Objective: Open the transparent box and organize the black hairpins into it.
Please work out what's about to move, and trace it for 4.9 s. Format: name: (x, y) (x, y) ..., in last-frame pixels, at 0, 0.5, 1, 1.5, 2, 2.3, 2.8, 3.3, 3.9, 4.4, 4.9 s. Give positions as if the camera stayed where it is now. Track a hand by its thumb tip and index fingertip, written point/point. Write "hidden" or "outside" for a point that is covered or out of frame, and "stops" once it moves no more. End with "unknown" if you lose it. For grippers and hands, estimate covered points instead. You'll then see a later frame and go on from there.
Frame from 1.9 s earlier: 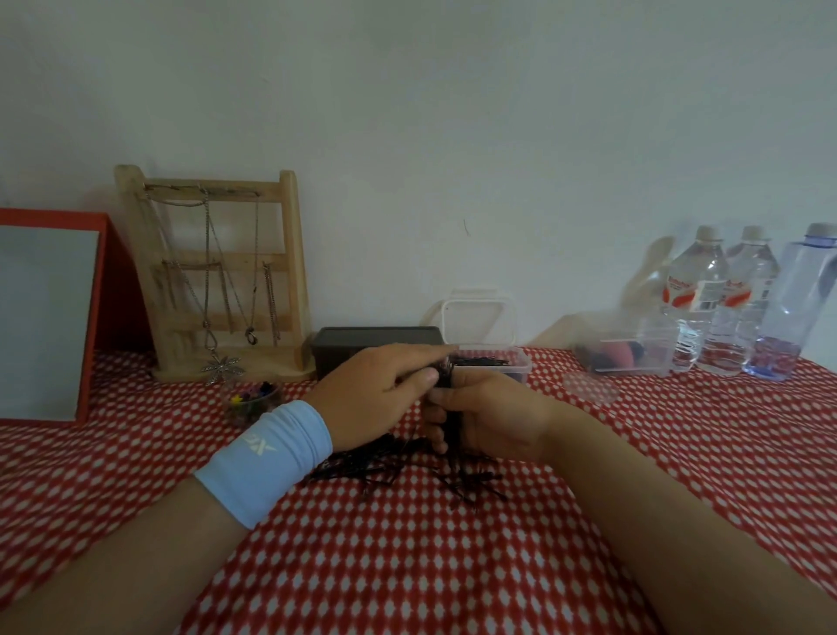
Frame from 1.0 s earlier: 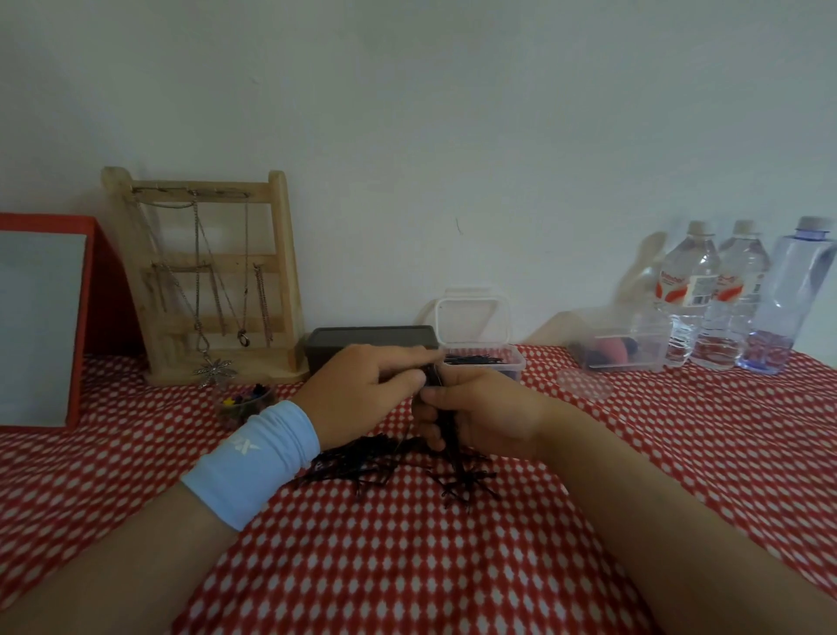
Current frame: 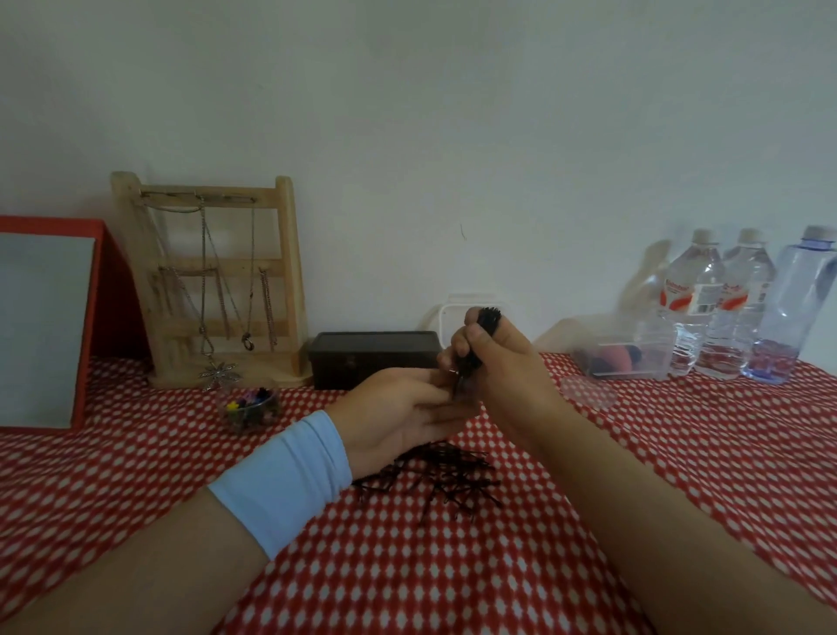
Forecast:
bundle of black hairpins: (476, 343) (461, 351) (467, 349) (480, 329) (486, 360) (487, 364) (484, 364) hidden hidden hidden hidden
bundle of black hairpins: (459, 477) (459, 477) (459, 477) (459, 477) (459, 477) (459, 477) (459, 477) (459, 477) (459, 477) (449, 462) (450, 459)
bundle of black hairpins: (381, 477) (381, 477) (381, 477) (381, 477) (381, 477) (381, 477) (381, 477) (381, 477) (381, 477) (337, 486) (370, 472)
left hand: (451, 397)/(478, 387) (432, 369)/(466, 366) (422, 313)/(451, 289) (447, 301)/(475, 289) (466, 348)/(480, 347) (473, 358)/(481, 354) (462, 347)/(469, 346) (424, 388)/(419, 388) (421, 440)/(410, 433) (430, 474)/(453, 437) (476, 504)/(469, 434)
right hand: (466, 326)/(460, 326) (451, 343)/(432, 340) (446, 346)/(426, 352) (481, 336)/(466, 345) (499, 336)/(480, 324) (502, 358)/(480, 355) (500, 339)/(465, 341) (443, 375)/(421, 383) (432, 434)/(421, 434) (462, 470)/(439, 442) (454, 478)/(458, 447)

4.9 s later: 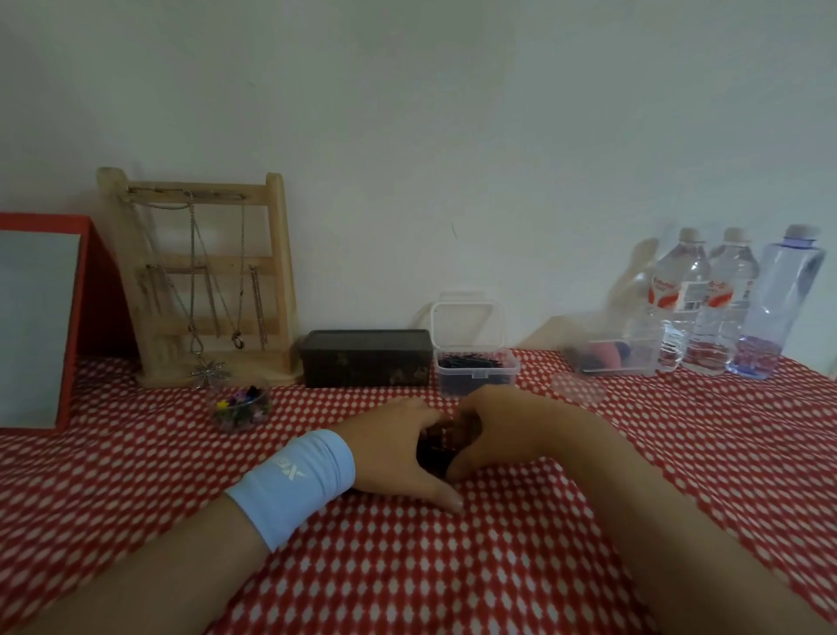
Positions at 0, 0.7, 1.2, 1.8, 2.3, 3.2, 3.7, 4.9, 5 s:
bundle of black hairpins: (441, 456) (434, 453) (415, 453) (403, 450) (423, 419) (449, 381) (442, 399) (460, 405) (459, 400)
bundle of black hairpins: (366, 464) (389, 447) (368, 448) (340, 468) (337, 470) (354, 463) stops
left hand: (467, 499)/(460, 430) (419, 459)/(433, 394) (392, 475)/(388, 419) (386, 469)/(386, 438) (387, 458)/(388, 436) (442, 349)/(442, 330) (445, 359)/(448, 340) (440, 347)/(463, 362) (439, 339)/(464, 356)
right hand: (445, 473)/(450, 443) (468, 453)/(457, 444) (413, 467)/(399, 445) (409, 457)/(397, 434) (422, 424)/(412, 422) (434, 383)/(434, 392) (425, 393)/(417, 399) (444, 386)/(440, 396) (441, 379)/(433, 389)

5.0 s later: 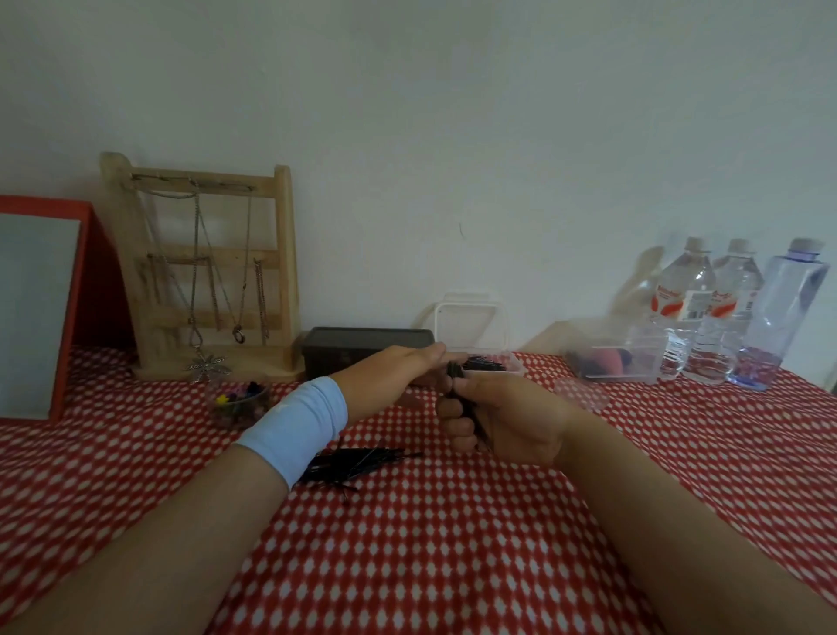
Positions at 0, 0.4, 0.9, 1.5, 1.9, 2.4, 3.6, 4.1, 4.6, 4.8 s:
bundle of black hairpins: (466, 402) (506, 350) (502, 342) (500, 330) (478, 331) (484, 359) (482, 362) hidden hidden hidden
left hand: (448, 340)/(472, 358) (446, 338)/(489, 386) (441, 317)/(490, 365) (476, 287)/(490, 289) (441, 318)/(458, 307) (477, 350)/(477, 346) (482, 370)/(478, 346) (482, 384)/(477, 326) (475, 385)/(474, 343) (470, 360)/(469, 331)
right hand: (448, 381)/(440, 390) (497, 332)/(490, 326) (497, 329)/(482, 325) (481, 325)/(469, 336) (475, 337)/(468, 345) (494, 343)/(479, 335) (491, 350)/(480, 353) (495, 314)/(490, 310) (489, 353)/(479, 353) (486, 342)/(477, 343)

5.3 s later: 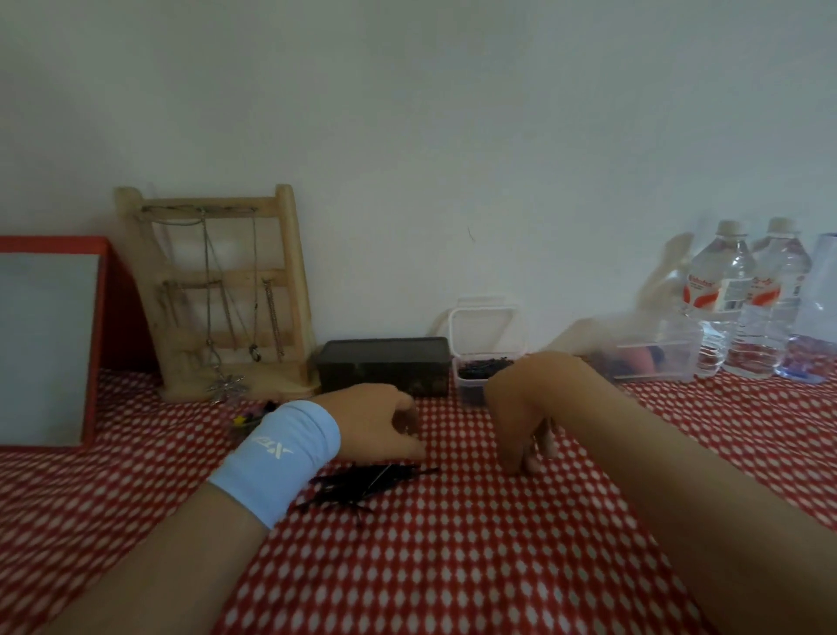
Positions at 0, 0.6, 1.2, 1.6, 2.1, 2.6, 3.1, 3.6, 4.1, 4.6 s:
bundle of black hairpins: (360, 483) (375, 473) (367, 472) (407, 462) (419, 458) (412, 461) (411, 457) (399, 458) (408, 449) (442, 406)
left hand: (433, 453)/(425, 428) (346, 511)/(360, 454) (322, 501)/(336, 476) (371, 480)/(384, 440) (402, 480)/(416, 448) (376, 476)/(390, 454) (396, 477)/(397, 452) (379, 479)/(378, 462) (381, 456)/(389, 450) (394, 385)/(410, 348)
right hand: (509, 469)/(517, 459) (360, 470)/(359, 452) (380, 480)/(367, 467) (433, 475)/(417, 440) (449, 449)/(435, 445) (412, 490)/(391, 451) (403, 481)/(391, 458) (406, 470)/(397, 444) (414, 463)/(406, 452) (417, 406)/(412, 421)

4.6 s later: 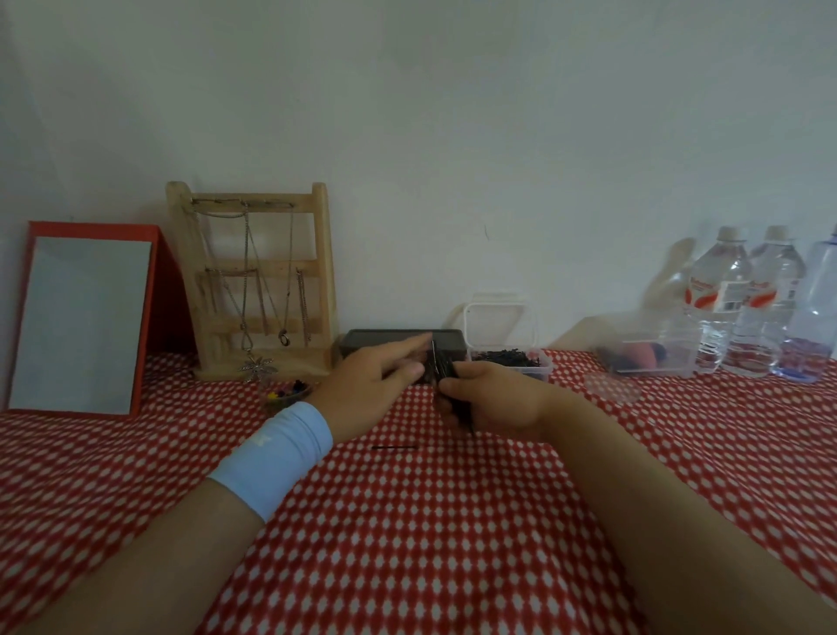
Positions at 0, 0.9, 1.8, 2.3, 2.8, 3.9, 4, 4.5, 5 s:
bundle of black hairpins: (455, 393) (453, 383) (496, 287) (494, 347) (512, 356) (500, 354) (497, 359) (502, 352) hidden
single black hairpin: hidden hidden (484, 481) (484, 481) (484, 481) (484, 481) (484, 481) (484, 481) (448, 462)
left hand: (417, 364)/(432, 333) (435, 342)/(459, 326) (452, 301)/(466, 322) (473, 316)/(485, 310) (502, 363)/(506, 340) (516, 364)/(503, 317) (507, 382)/(495, 336) (503, 357)/(503, 307) (440, 461)/(409, 437)
right hand: (436, 386)/(432, 399) (434, 371)/(430, 378) (480, 286)/(472, 286) (498, 350)/(487, 346) (524, 348)/(503, 348) (510, 352)/(491, 341) (502, 373)/(488, 342) (518, 353)/(495, 307) (464, 462)/(463, 457)

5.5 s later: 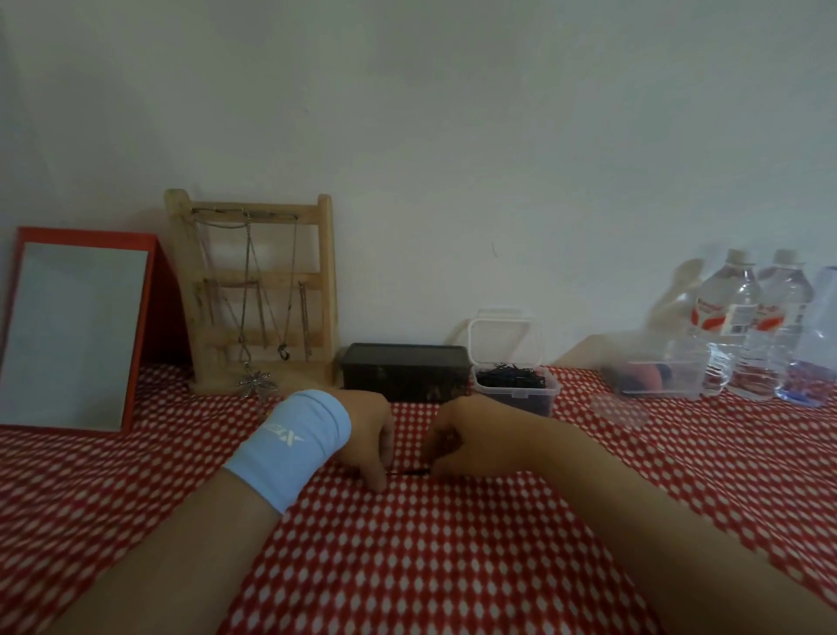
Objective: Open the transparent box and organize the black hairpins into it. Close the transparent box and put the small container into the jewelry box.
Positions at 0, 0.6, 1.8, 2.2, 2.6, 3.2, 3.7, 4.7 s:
few loose black hairpins: (404, 471) (416, 420) hidden hidden hidden hidden hidden hidden
single black hairpin: (421, 470) (423, 424) hidden hidden hidden hidden hidden hidden
transparent box's hinged lid: (505, 340) (505, 340) (505, 340) (505, 340) (505, 340) (505, 340) (505, 340) (515, 376)
left hand: (392, 482)/(390, 465) (412, 421)/(410, 424) (514, 370)/(520, 369) (515, 385)/(507, 357) (518, 388)/(528, 367) (491, 359)/(502, 354) (507, 367)/(511, 374) (511, 370)/(499, 384)
right hand: (429, 466)/(420, 457) (426, 431)/(424, 431) (531, 358)/(509, 358) (538, 363)/(506, 365) (538, 363)/(519, 367) (505, 383)/(519, 391) (526, 369)/(519, 366) (522, 381)/(514, 371)

